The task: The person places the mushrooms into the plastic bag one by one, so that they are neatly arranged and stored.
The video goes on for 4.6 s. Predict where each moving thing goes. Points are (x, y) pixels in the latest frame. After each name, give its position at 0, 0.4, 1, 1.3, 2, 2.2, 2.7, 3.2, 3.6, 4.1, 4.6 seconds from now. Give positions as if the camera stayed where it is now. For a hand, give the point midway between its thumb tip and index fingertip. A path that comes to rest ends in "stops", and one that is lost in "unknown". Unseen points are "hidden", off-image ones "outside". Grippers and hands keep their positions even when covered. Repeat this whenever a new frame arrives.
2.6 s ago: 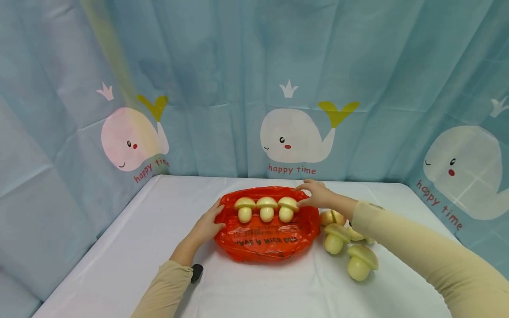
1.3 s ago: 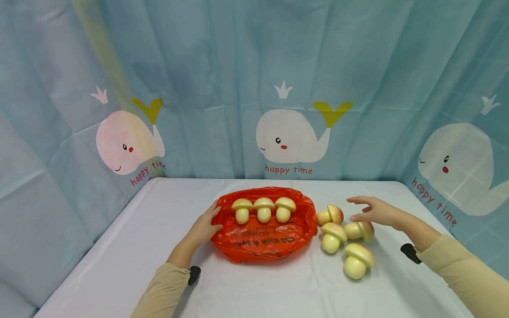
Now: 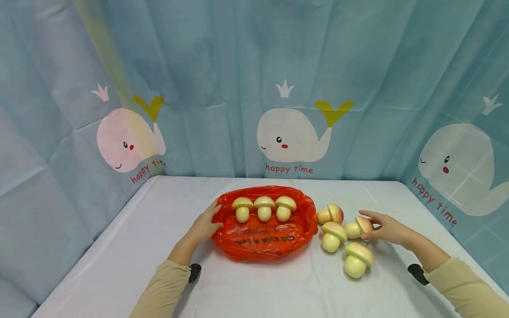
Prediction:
cream toy mushroom: (360, 229) (360, 229) (364, 211) (355, 204) (329, 190) (319, 188) (307, 184) (303, 185) (291, 189) (274, 197) (252, 209)
right hand: (359, 226) (359, 227) (365, 210) (355, 200) (326, 182) (319, 180) (306, 177) (300, 177) (286, 185) (267, 193) (249, 207)

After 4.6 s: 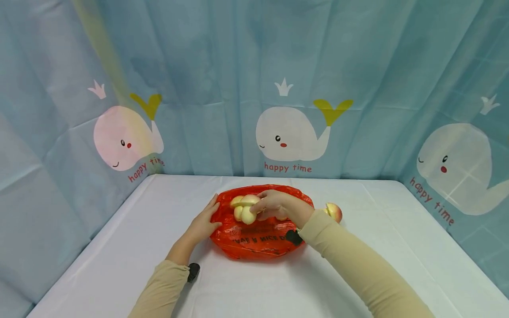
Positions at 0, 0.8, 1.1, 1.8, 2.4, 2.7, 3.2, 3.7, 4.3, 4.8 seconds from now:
cream toy mushroom: (251, 208) (233, 229) stops
right hand: (247, 206) (232, 225) (233, 229) (235, 227) (230, 228) (232, 225) (246, 217) (279, 202) (314, 205) (337, 219)

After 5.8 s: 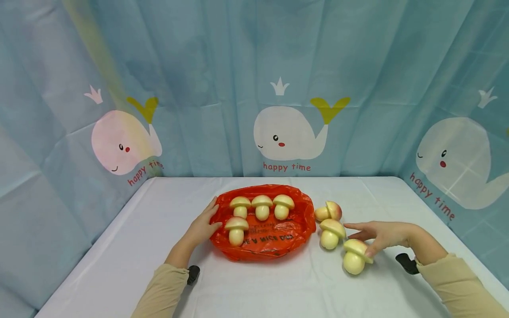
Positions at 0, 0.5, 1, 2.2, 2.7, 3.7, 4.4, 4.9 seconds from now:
cream toy mushroom: (356, 256) (356, 256) (359, 249) (337, 209) (324, 202) (300, 202) (280, 219) (268, 225)
right hand: (351, 242) (354, 249) (355, 244) (332, 203) (321, 196) (296, 201) (276, 219) (267, 223)

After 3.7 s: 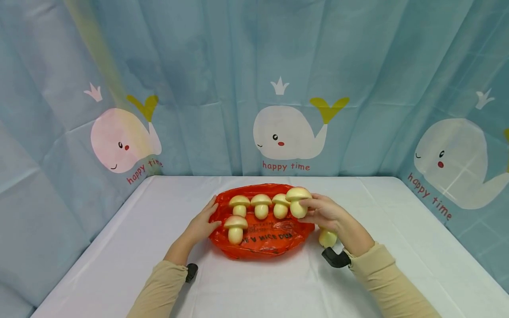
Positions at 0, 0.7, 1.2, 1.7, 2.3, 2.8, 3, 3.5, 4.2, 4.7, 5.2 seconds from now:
cream toy mushroom: (299, 201) (279, 218) (267, 224) (263, 228) stops
right hand: (295, 200) (276, 217) (266, 222) (260, 225) (259, 224) (262, 224) (265, 223) (285, 213) (319, 201) (328, 212) (325, 221)

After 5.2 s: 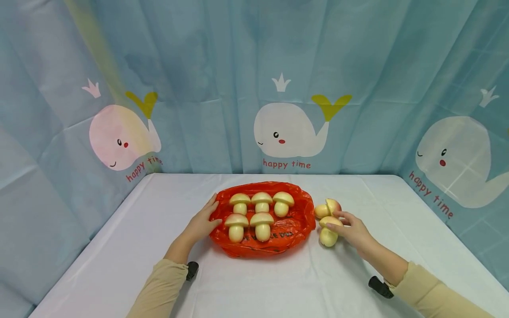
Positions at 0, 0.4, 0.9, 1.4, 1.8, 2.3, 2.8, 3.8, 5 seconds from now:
cream toy mushroom: (330, 231) (330, 231) (330, 232) (331, 229) (331, 219) (319, 211) (291, 214) (285, 225) (285, 226)
right hand: (327, 220) (326, 221) (326, 222) (328, 219) (328, 210) (316, 201) (288, 205) (278, 217) (306, 200)

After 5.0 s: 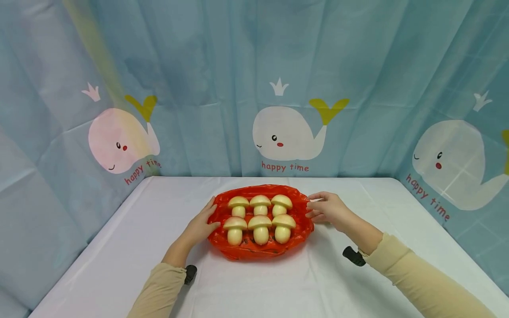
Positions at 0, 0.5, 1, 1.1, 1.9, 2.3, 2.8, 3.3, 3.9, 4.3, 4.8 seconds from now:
cream toy mushroom: (326, 211) (326, 211) (326, 213) (326, 213) (326, 207) (326, 198) (303, 197) (297, 206) (297, 212) stops
right hand: (304, 203) (323, 201) (324, 207) (324, 207) (326, 203) (324, 192) (301, 192) (290, 201) (289, 208) stops

